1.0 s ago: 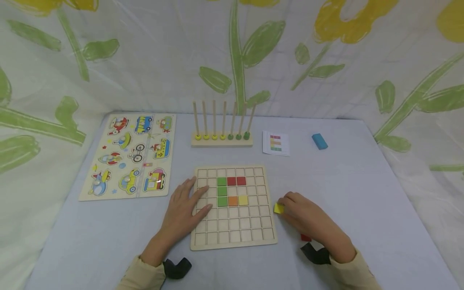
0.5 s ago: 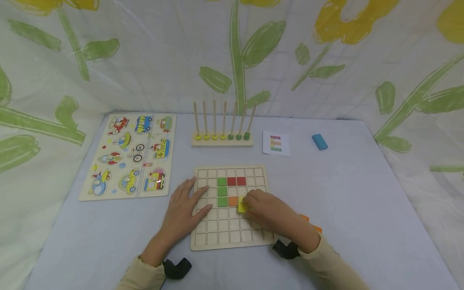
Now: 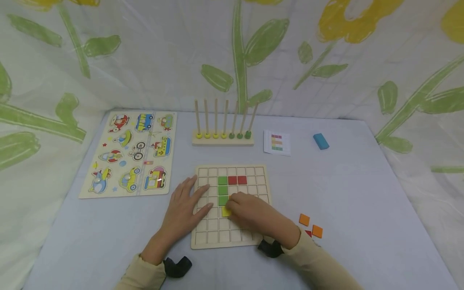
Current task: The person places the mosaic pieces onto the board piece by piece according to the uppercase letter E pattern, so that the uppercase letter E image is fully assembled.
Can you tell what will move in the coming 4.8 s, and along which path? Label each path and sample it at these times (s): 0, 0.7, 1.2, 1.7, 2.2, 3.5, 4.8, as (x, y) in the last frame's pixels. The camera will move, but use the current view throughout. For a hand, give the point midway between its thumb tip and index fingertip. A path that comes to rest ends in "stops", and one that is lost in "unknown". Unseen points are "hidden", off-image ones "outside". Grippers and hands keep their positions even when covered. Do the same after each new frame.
orange square tile: (304, 220) (304, 220) (305, 219) (305, 219) (303, 216) (228, 223) (224, 223)
right hand: (225, 211) (222, 212) (256, 207) (296, 221) (298, 219) (225, 227) (262, 220)

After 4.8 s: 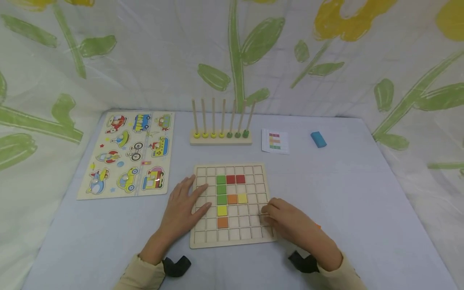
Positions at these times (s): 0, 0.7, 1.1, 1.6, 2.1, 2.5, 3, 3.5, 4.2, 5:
orange square tile: hidden (315, 227) (315, 225) (279, 211) (247, 219) (236, 223) stops
red square tile: (305, 233) (305, 233) (305, 233) (305, 233) (305, 233) (305, 233) (305, 233) (305, 232) (304, 231) (257, 219)
right hand: (260, 219) (309, 229) (311, 227) (279, 216) (243, 223) (232, 226) (231, 226) (278, 226) (300, 234) (255, 225)

